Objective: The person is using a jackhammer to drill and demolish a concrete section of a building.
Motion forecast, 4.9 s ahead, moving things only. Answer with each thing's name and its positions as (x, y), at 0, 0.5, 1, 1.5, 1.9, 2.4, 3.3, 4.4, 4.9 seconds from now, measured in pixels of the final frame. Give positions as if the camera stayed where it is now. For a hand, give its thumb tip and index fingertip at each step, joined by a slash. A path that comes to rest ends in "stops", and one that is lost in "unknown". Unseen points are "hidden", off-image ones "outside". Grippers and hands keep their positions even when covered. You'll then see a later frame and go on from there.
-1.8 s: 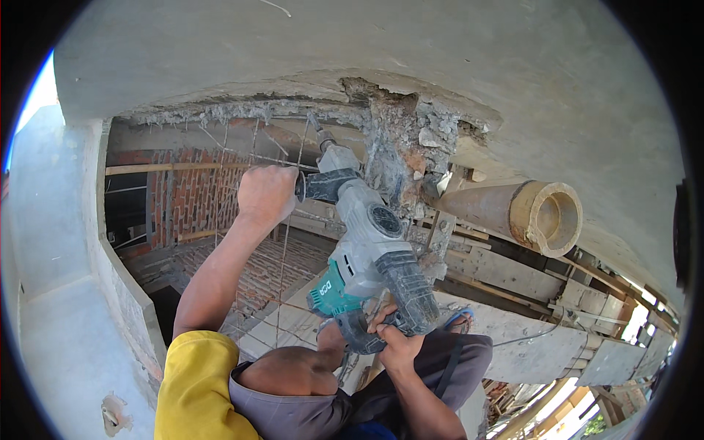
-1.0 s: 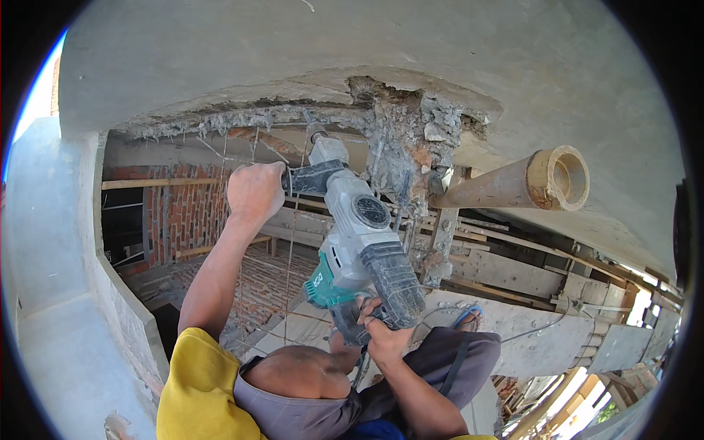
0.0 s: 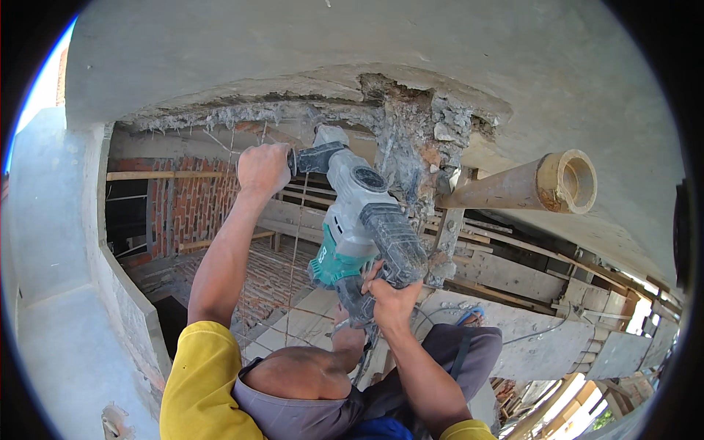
grey and teal jackhammer: (359, 209) (373, 232) (358, 216) (360, 197) (388, 234) (402, 281) (402, 256) (517, 411) (556, 414)
left hand: (278, 159)/(282, 156) (289, 163)/(291, 163) (282, 159)/(287, 157) (281, 152)/(284, 150) (292, 175)/(296, 172) (314, 208)/(320, 203) (311, 175)/(314, 171) (441, 388)/(446, 372) (446, 390)/(444, 376)
right hand: (371, 279)/(375, 264) (391, 300)/(397, 283) (372, 286)/(376, 271) (380, 244)/(383, 231) (403, 323)/(409, 297) (394, 384)/(407, 364) (399, 344)/(412, 321) outside outside

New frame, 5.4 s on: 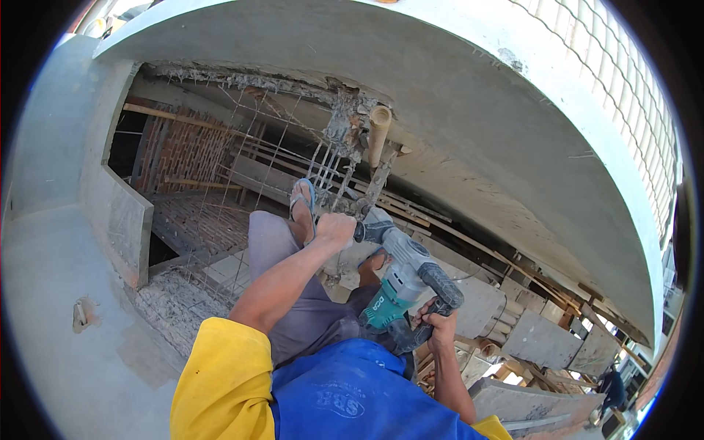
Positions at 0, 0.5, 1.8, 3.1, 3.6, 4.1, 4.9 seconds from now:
grey and teal jackhammer: (405, 267) (407, 247) (401, 255) (356, 99) (324, 81) (323, 80) (316, 92)
left hand: (344, 233)/(345, 230) (364, 206)/(363, 205) (353, 220)/(353, 219) (334, 157)/(336, 159) (344, 148)/(346, 153) (351, 149)/(353, 152) (358, 152)/(359, 156)
right hand: (426, 318)/(430, 304) (420, 299)/(424, 287) (411, 301)/(414, 292) (328, 87)/(337, 81) (290, 64)/(297, 61) (285, 70)/(295, 53) (277, 84)/(280, 77)

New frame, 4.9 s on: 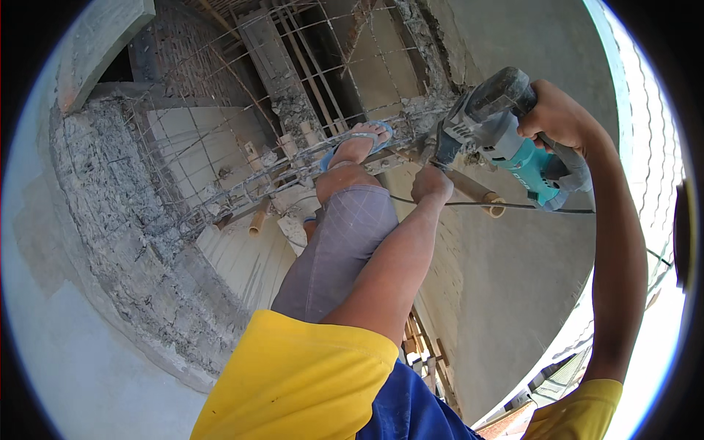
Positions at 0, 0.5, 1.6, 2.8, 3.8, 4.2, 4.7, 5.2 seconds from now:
grey and teal jackhammer: (497, 134) (444, 205) (368, 244) (386, 237) (380, 239) (387, 231) stops
left hand: (438, 181)/(432, 180) (394, 213)/(392, 208) (373, 199)/(367, 198) (389, 192)/(385, 192) (393, 189)/(388, 191) (394, 189)/(389, 188) stops
right hand: (526, 134)/(526, 121) (480, 234)/(482, 228) (334, 281)/(342, 281) (358, 273)/(364, 273) (357, 271)/(362, 270) stops

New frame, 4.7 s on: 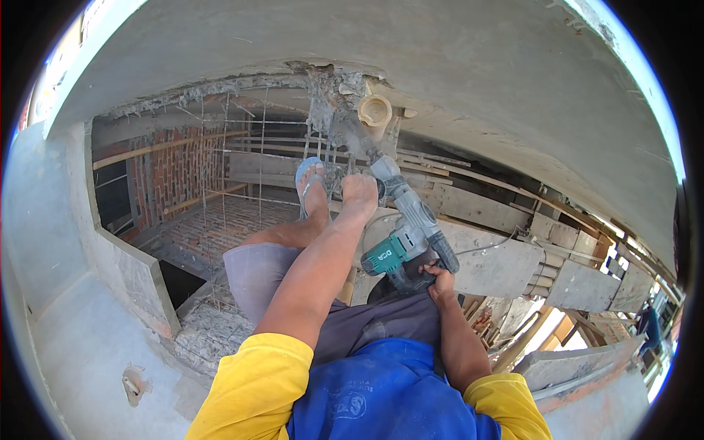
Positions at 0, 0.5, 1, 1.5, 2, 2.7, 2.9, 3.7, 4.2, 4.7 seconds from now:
grey and teal jackhammer: (411, 222) (409, 222) (409, 220) (410, 218) (407, 216) (407, 215) (406, 215) (400, 214) (395, 215) (391, 218)
right hand: (428, 268)/(433, 263) (424, 267)/(431, 262) (423, 267)/(428, 262) (422, 266)/(427, 260) (422, 265)/(427, 259) (422, 263)/(427, 258) (421, 263)/(426, 257) (415, 261)/(421, 255) (404, 264)/(412, 257) (400, 265)/(406, 258)

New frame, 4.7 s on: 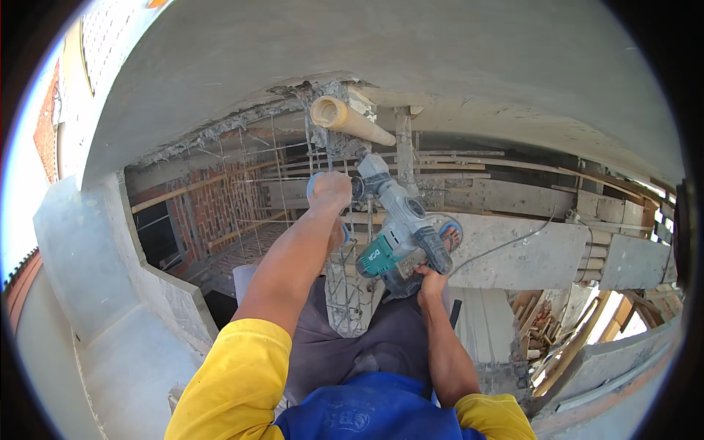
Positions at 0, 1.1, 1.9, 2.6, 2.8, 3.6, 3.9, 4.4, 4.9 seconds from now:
grey and teal jackhammer: (401, 221) (400, 223) (385, 222) (412, 227) (412, 229) (417, 236) (423, 225) (418, 218) (415, 219)
left hand: (342, 193)/(341, 192) (332, 201)/(328, 195) (340, 201)/(333, 189) (355, 199)/(351, 196) (356, 207)/(356, 207) (366, 222)/(367, 224) (367, 210)/(368, 211) (365, 203)/(367, 205) (361, 198)/(363, 199)
right hand: (419, 269)/(426, 261) (419, 271)/(422, 270) (421, 271)/(423, 268) (433, 270)/(439, 264) (432, 274)/(437, 267) (444, 279)/(450, 278) (450, 273)/(455, 271) (449, 263)/(454, 261) (442, 261)/(446, 260)

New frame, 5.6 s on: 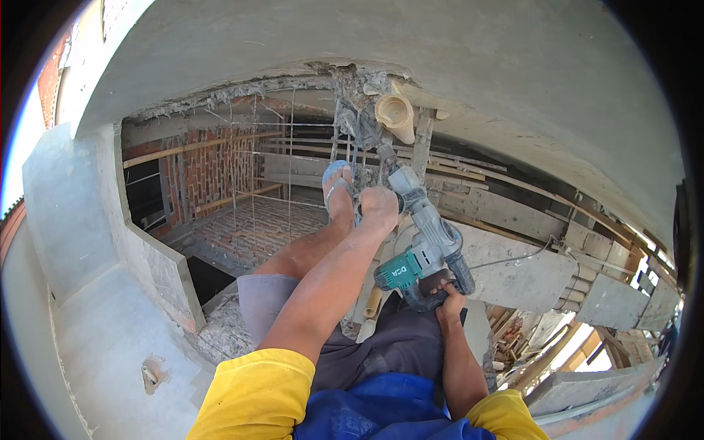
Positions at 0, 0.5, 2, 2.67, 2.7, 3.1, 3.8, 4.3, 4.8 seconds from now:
grey and teal jackhammer: (428, 236) (433, 254) (414, 228) (412, 235) (411, 232) (406, 238) (398, 229) (405, 203) (420, 248)
left hand: (383, 201)/(380, 197) (390, 221)/(391, 222) (390, 202)/(390, 201) (385, 204)/(386, 202) (384, 206)/(385, 204) (383, 219)/(384, 218) (373, 212)/(372, 203) (351, 180)/(351, 182) (374, 221)/(374, 222)
right hand: (441, 281)/(444, 278) (443, 299)/(447, 294) (424, 289)/(427, 285) (420, 285)/(423, 282) (421, 287)/(424, 283) (410, 295)/(415, 291) (400, 293)/(407, 286) (417, 267)/(425, 253) (431, 315)/(439, 302)

